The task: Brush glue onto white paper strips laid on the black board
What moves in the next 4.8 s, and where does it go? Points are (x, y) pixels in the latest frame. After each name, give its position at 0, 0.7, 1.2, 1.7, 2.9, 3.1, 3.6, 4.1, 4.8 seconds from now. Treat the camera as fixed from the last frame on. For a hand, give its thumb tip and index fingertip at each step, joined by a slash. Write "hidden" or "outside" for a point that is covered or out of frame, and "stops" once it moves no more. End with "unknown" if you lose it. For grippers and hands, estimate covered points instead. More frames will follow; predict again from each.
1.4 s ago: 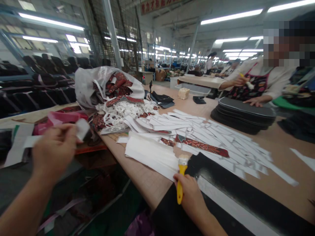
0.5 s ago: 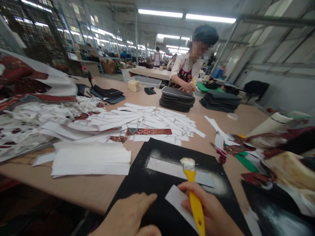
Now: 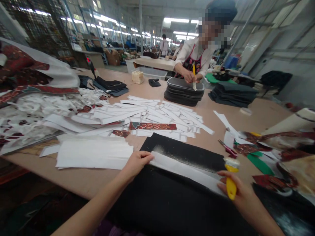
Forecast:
yellow-handled glue brush: (231, 178) (225, 174) (227, 175) (204, 171) outside (210, 169) (246, 185) (163, 154) (167, 149)
white paper strip: (186, 172) (186, 171) (179, 169) stops
left hand: (155, 156)/(154, 159) (154, 159)/(152, 162) (155, 159)/(152, 162) (161, 167)/(168, 163) (161, 176)/(171, 171) (162, 177)/(171, 171) (164, 178)/(173, 171) (176, 182)/(178, 173) (175, 181)/(178, 174)
right hand: (218, 184)/(217, 176) (214, 177)/(214, 170) (224, 184)/(217, 171) (202, 174)/(195, 164) outside (212, 166)/(209, 166) (244, 180)/(239, 180) (163, 154)/(162, 153) (165, 148)/(166, 150)

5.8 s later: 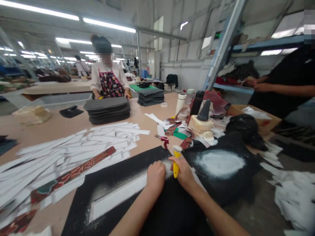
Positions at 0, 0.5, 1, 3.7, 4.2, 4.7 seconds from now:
yellow-handled glue brush: (176, 161) (166, 165) (160, 163) (165, 143) (185, 147) hidden
white paper strip: (135, 187) (124, 191) (125, 192) hidden (161, 154) hidden
red patterned strip with white backing: hidden (150, 168) (153, 178) (145, 178) (145, 181) (145, 184)
left hand: (162, 168)/(162, 170) (147, 162)/(148, 163) (152, 181)/(151, 172) (140, 163)/(144, 156) (151, 175)/(159, 157) (133, 155)/(138, 146)
right hand: (175, 163)/(168, 159) (166, 168)/(160, 165) (159, 170)/(155, 164) (152, 149)/(158, 138) (173, 148)/(175, 141) unknown

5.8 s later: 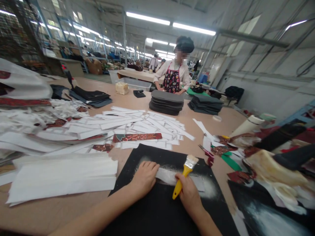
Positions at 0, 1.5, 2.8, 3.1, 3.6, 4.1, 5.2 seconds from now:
yellow-handled glue brush: (183, 177) (199, 172) (185, 172) (183, 172) (180, 171) (180, 171) (189, 167)
red-handled scissors: (208, 155) (191, 172) (173, 173) (173, 173) (172, 172) (172, 172) (181, 167)
left hand: (158, 178)/(161, 167) (174, 174)/(172, 168) (166, 167)/(166, 169) (167, 167)/(166, 168) (166, 167)/(167, 169) (166, 167)/(166, 169) (165, 161)/(166, 164)
right hand: (181, 182)/(176, 176) (191, 173)/(191, 170) (175, 174)/(179, 174) (174, 174)/(179, 174) (171, 173)/(176, 173) (171, 173)/(175, 172) (180, 169)/(184, 167)

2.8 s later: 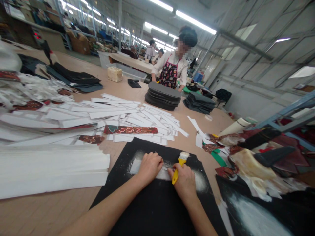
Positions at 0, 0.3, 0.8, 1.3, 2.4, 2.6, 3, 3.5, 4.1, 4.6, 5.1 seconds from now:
yellow-handled glue brush: (179, 167) (177, 167) (175, 166) (174, 166) (183, 163) (188, 164) (191, 152) (173, 159) (205, 150) (184, 173) (229, 183)
red-handled scissors: (168, 168) (167, 168) (166, 167) (166, 167) (175, 163) (180, 163) (198, 154) (195, 154) stops
left hand: (161, 162)/(161, 164) (162, 162)/(161, 164) (162, 163)/(162, 164) (161, 162)/(161, 164) (161, 157)/(161, 159) (158, 156)/(161, 153) (154, 154)/(157, 151) (152, 187)/(154, 177) (159, 181)/(162, 173) (159, 184)/(157, 180) unknown
right hand: (170, 169)/(174, 169) (168, 169)/(173, 169) (166, 168)/(170, 168) (165, 168)/(170, 167) (175, 164)/(178, 163) (180, 165)/(183, 164) (183, 155)/(185, 151) (171, 159)/(169, 155) (204, 152)/(200, 148) (182, 177)/(177, 172) (219, 181)/(216, 177)

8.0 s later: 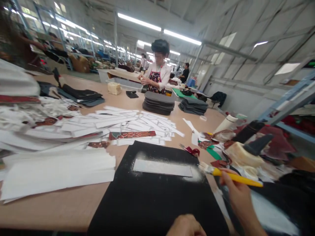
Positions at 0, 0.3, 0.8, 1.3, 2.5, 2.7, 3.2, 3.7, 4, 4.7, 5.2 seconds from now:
yellow-handled glue brush: (229, 176) (195, 165) (197, 186) (227, 202) (181, 158) (196, 160) (208, 166) (172, 162) (126, 172) (123, 175) (116, 178)
white paper strip: hidden hidden hidden hidden hidden hidden hidden hidden hidden (67, 182) (58, 179)
right hand: (224, 173)/(222, 171) (196, 166)/(193, 159) (185, 189)/(188, 181) (210, 203)/(209, 197) (177, 158)/(177, 159) (191, 160)/(193, 162) (202, 163)/(201, 165) (170, 168)/(164, 163) (123, 177)/(116, 177) (121, 180)/(114, 179) (119, 181)/(109, 181)

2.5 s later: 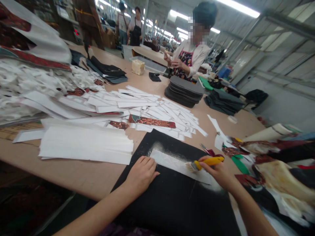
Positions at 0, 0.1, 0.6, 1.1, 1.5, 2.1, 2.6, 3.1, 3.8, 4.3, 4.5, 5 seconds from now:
yellow-handled glue brush: (205, 163) (224, 171) (238, 182) (195, 166) (143, 162) (139, 163) (132, 164) (167, 190) (224, 182) (216, 173) (214, 171) (216, 174)
white paper strip: hidden hidden hidden hidden hidden (89, 155) (80, 155) (55, 157) (184, 170) (181, 168) (180, 167) (179, 166)
left hand: (158, 171)/(156, 167) (158, 171)/(157, 166) (158, 171)/(158, 165) (137, 171)/(140, 168) (121, 166)/(122, 162) (121, 163)/(122, 165) unknown
right hand: (200, 162)/(199, 162) (217, 169)/(218, 170) (231, 176)/(227, 177) (191, 171)/(186, 164) (139, 166)/(133, 164) (137, 167)/(130, 165) (134, 167)/(125, 165) (158, 197)/(153, 199) (212, 182)/(212, 177) (206, 175)/(206, 170) (205, 175)/(205, 170) (212, 179)/(208, 170)

